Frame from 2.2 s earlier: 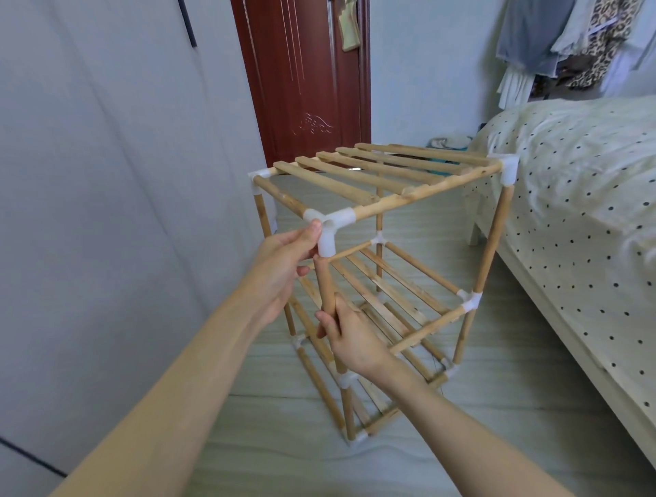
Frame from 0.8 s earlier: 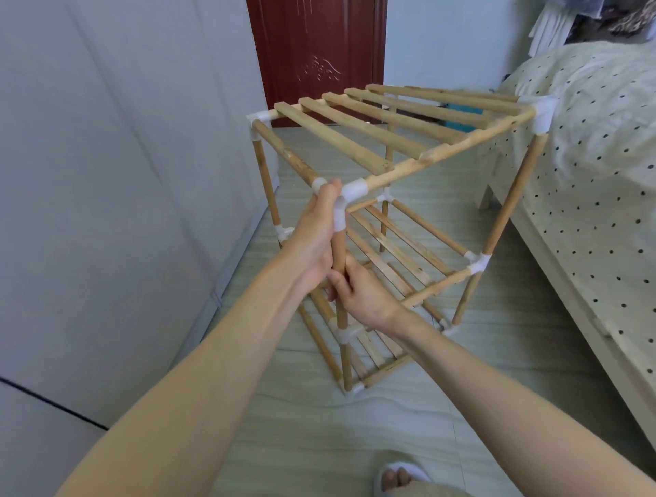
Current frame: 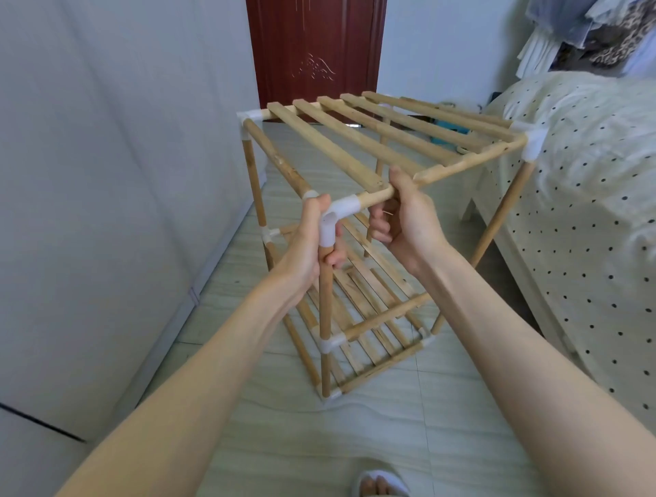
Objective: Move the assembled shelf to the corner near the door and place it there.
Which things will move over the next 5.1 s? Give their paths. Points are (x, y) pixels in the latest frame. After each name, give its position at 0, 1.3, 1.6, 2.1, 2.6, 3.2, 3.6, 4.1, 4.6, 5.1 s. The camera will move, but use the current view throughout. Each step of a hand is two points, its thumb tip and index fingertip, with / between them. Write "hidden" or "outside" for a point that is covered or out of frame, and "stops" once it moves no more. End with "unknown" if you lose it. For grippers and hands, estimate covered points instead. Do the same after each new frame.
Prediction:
wooden slatted shelf with white connectors: (367, 241) (326, 241) (325, 237) (317, 238) (319, 238) (317, 239) (324, 242) (336, 259) stops
small teal mallet: hidden hidden hidden hidden hidden hidden hidden hidden (124, 454) (148, 470)
left hand: (329, 195)/(339, 231) (467, 172)/(485, 136) (490, 159)/(499, 148) (470, 184)/(494, 160) (452, 211)/(492, 167) (438, 196)/(447, 185) (428, 206)/(463, 158) (299, 290)/(330, 254) (157, 459)/(151, 439) (146, 488)/(143, 492)
right hand: (389, 167)/(378, 199) (468, 211)/(452, 216) (463, 214)/(446, 218) (453, 251)/(442, 246) (458, 248)/(443, 247) (482, 174)/(461, 202) (494, 183)/(457, 210) (381, 323)/(376, 323) (238, 409)/(242, 399) (235, 437)/(244, 441)

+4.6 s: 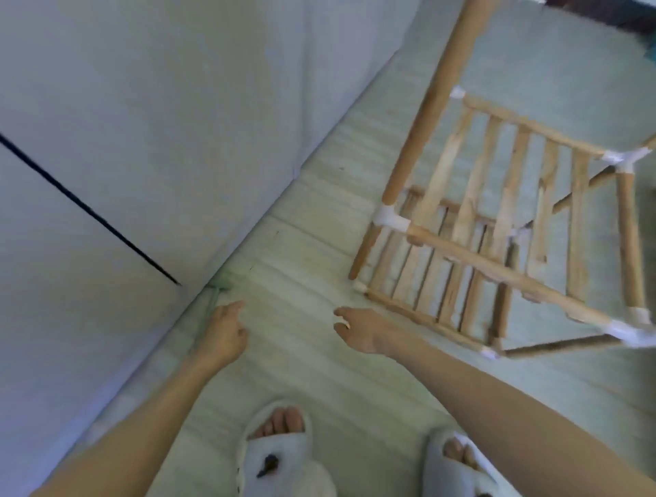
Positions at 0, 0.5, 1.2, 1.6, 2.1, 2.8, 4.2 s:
wooden slatted shelf with white connectors: (507, 200) (507, 200) (507, 200) (522, 188) (530, 183) (542, 183) (589, 168)
small teal mallet: (210, 310) (228, 332) outside hidden hidden hidden hidden
left hand: (240, 329)/(235, 305) (223, 346)/(219, 347) (400, 71)/(428, 73) outside/(491, 11) (493, 3)/(477, 35) (467, 53)/(472, 64) (423, 140)/(444, 127)
right hand: (334, 318)/(335, 306) (318, 340)/(321, 344) (547, 92)/(483, 149) unknown

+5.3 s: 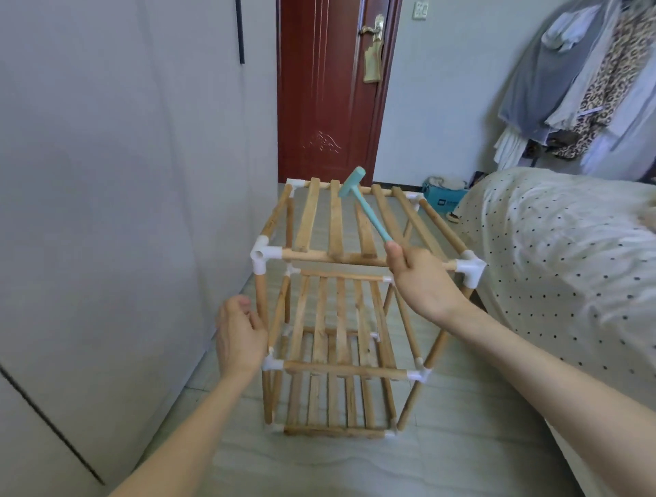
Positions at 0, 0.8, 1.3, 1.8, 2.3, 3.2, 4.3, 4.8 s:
wooden slatted shelf with white connectors: (343, 307) (371, 307) (359, 305) (351, 305) (343, 305) stops
small teal mallet: (369, 213) (647, 175) (582, 220) (519, 280) (546, 254) (488, 295) outside outside
left hand: (250, 315)/(249, 305) (415, 288)/(438, 239) (419, 289)/(440, 239) (418, 290)/(438, 242) (419, 292)/(437, 241) (420, 290)/(431, 237) outside (180, 464)/(182, 454)
right hand: (386, 235)/(389, 267) (619, 225)/(597, 256) (563, 257)/(544, 287) (570, 272)/(569, 306) (569, 275)/(561, 310) (500, 325)/(498, 353) (249, 491)/(245, 469) (280, 441)/(283, 424)

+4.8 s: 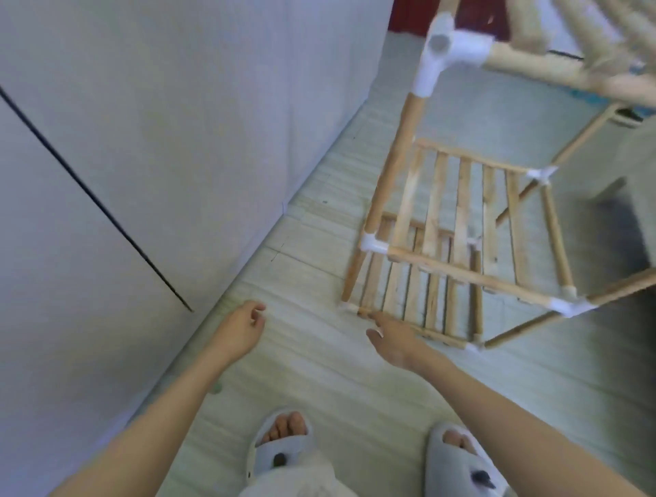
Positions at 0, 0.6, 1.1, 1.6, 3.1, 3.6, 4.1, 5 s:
wooden slatted shelf with white connectors: (472, 200) (472, 200) (463, 197) (480, 184) outside outside outside outside
left hand: (261, 316)/(262, 307) (379, 200)/(392, 204) (409, 17)/(425, 62) outside outside outside outside outside
right hand: (366, 326)/(367, 309) outside outside outside outside outside outside outside

